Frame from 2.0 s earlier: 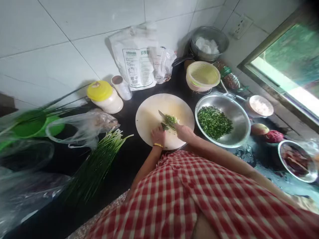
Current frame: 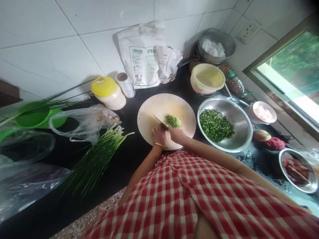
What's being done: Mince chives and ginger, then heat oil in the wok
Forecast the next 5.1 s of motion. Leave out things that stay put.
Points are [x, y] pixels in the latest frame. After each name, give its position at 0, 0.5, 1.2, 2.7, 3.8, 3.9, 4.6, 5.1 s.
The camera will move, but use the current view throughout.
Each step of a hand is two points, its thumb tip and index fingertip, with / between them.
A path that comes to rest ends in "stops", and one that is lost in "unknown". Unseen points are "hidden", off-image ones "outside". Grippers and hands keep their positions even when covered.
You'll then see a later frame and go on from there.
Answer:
left hand: [166, 131]/[162, 125] [165, 131]/[161, 125] [165, 132]/[159, 125] [165, 131]/[161, 125] [164, 132]/[165, 131] stops

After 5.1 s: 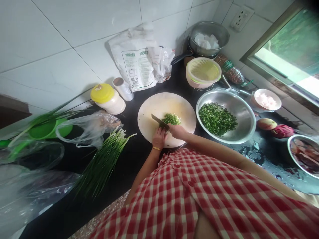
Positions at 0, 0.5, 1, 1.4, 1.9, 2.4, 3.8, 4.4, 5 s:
cleaver with dark handle: [161, 123] [162, 125] [160, 125] [158, 125] [158, 126] [158, 127] [160, 127] stops
left hand: [167, 134]/[166, 129] [165, 132]/[166, 130] [164, 131]/[165, 130] [164, 132]/[165, 131] [164, 133]/[164, 132] [163, 133]/[164, 132] [164, 136]/[164, 134] stops
right hand: [172, 131]/[169, 128] [176, 135]/[171, 131] [174, 133]/[170, 131] [170, 133]/[166, 130] [170, 133]/[166, 131] [169, 135]/[166, 132] [171, 135]/[168, 132] stops

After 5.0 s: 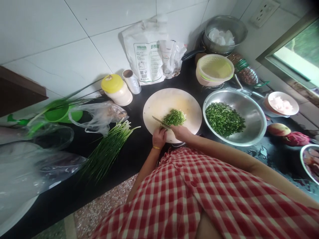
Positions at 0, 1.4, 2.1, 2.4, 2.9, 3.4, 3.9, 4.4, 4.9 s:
cleaver with dark handle: [163, 123] [160, 127] [162, 127] [162, 127] [161, 127] [162, 127] [161, 129] stops
left hand: [166, 132]/[166, 129] [165, 132]/[165, 133] [165, 133]/[163, 129] [165, 132]/[165, 132] [164, 133]/[165, 132] [164, 134]/[165, 132] [164, 134]/[165, 134] stops
right hand: [175, 131]/[171, 129] [172, 135]/[169, 132] [176, 136]/[171, 133] [177, 136]/[172, 133] [176, 136]/[171, 133] [176, 136]/[171, 133] [175, 137]/[171, 134] [174, 139]/[170, 136] [174, 139]/[169, 137]

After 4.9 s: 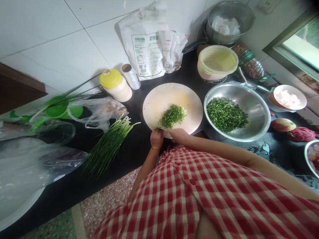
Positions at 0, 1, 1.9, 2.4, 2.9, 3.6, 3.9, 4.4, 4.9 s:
cleaver with dark handle: [160, 127] [160, 126] [189, 116] [189, 117] [197, 113] [186, 108] [178, 112] [194, 118] [169, 112]
handful of cut chives: [173, 116] [173, 116] [180, 112] [184, 109] [169, 114] [173, 114] [172, 119] [174, 118] [168, 113]
left hand: [162, 132]/[163, 132] [155, 133]/[156, 131] [182, 117]/[181, 107] [180, 113]/[181, 101] [191, 116]/[194, 107] [170, 124]/[163, 114] [167, 117]/[163, 111] [171, 113]/[168, 107] [172, 112]/[167, 106]
right hand: [174, 135]/[169, 133] [173, 133]/[170, 131] [193, 123]/[192, 122] [198, 118]/[195, 120] [196, 118]/[194, 121] [197, 119]/[193, 117] [191, 122]/[186, 119] [197, 127]/[196, 128] [172, 126]/[172, 127]

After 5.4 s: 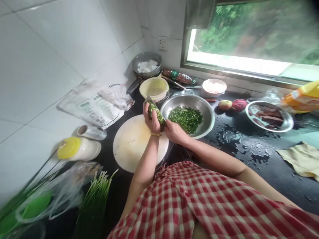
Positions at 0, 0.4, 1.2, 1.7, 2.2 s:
cleaver with dark handle: [156, 111] [197, 110] [207, 123] [220, 114] [167, 129]
handful of cut chives: [156, 113] [189, 114] hidden hidden hidden
left hand: [153, 112]/[147, 105] [181, 111]/[181, 109] [206, 112]/[205, 111] [189, 107]/[189, 108] [137, 132]/[137, 133]
right hand: [166, 127]/[164, 127] [201, 121]/[199, 122] [213, 128]/[211, 127] [228, 126]/[226, 125] [178, 137]/[170, 131]

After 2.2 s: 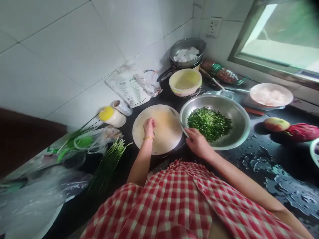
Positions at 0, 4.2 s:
left hand: [153, 118]/[153, 120] outside

